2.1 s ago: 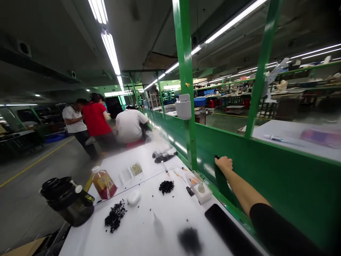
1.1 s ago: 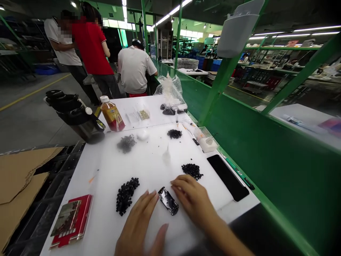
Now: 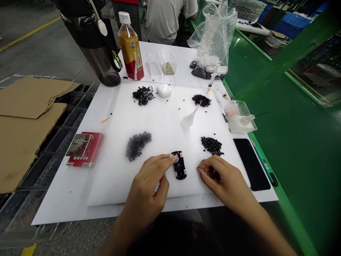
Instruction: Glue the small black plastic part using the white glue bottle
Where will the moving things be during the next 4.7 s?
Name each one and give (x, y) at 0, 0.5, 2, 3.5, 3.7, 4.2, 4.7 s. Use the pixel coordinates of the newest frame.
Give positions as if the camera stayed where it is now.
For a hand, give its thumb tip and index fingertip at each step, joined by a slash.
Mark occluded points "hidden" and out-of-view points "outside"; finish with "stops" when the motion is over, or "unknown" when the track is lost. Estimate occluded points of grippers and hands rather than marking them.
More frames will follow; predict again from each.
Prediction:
black plastic toy car chassis: (179, 165) (178, 165) (173, 171) (174, 166) stops
left hand: (164, 171)/(180, 158) (164, 173)/(180, 161) (166, 180)/(177, 169) (164, 176)/(179, 164) stops
right hand: (201, 169)/(200, 171) (196, 180)/(193, 178) (155, 142)/(151, 143) (194, 163)/(194, 165) (188, 180)/(184, 179) (185, 182)/(175, 177) (188, 192)/(175, 180)

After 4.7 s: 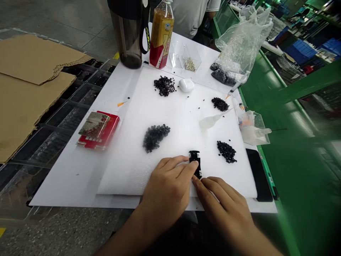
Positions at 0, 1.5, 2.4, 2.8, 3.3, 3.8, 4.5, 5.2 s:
white glue bottle: (208, 122) (244, 168) (242, 168) (242, 168) (249, 170) (245, 171) (242, 170) (246, 170)
left hand: (185, 173)/(201, 164) (195, 171)/(200, 169) (193, 169)/(199, 171) (195, 170)/(199, 172) (195, 172)/(198, 173) (189, 175)/(196, 177) stops
right hand: (205, 193)/(194, 180) (240, 152)/(238, 164) (238, 152)/(235, 168) (237, 153)/(237, 170) (248, 157)/(248, 171) (237, 156)/(240, 167) (236, 156)/(237, 166) (245, 155)/(247, 168)

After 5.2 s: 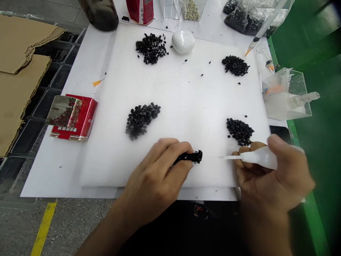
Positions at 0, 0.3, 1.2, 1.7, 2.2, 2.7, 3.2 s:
white glue bottle: (265, 157) (262, 107) (225, 95) stops
thin metal needle tool: hidden hidden hidden (236, 147) (236, 152) (236, 157) (259, 156)
left hand: (185, 167)/(191, 169) (183, 163)/(193, 164) (187, 161)/(197, 151) (187, 161)/(195, 155) (185, 160)/(195, 159) (185, 162)/(196, 164) (185, 162)/(195, 163)
right hand: (266, 136)/(267, 153) (269, 99)/(264, 94) (335, 92)/(337, 83) (242, 149)/(277, 135) unknown

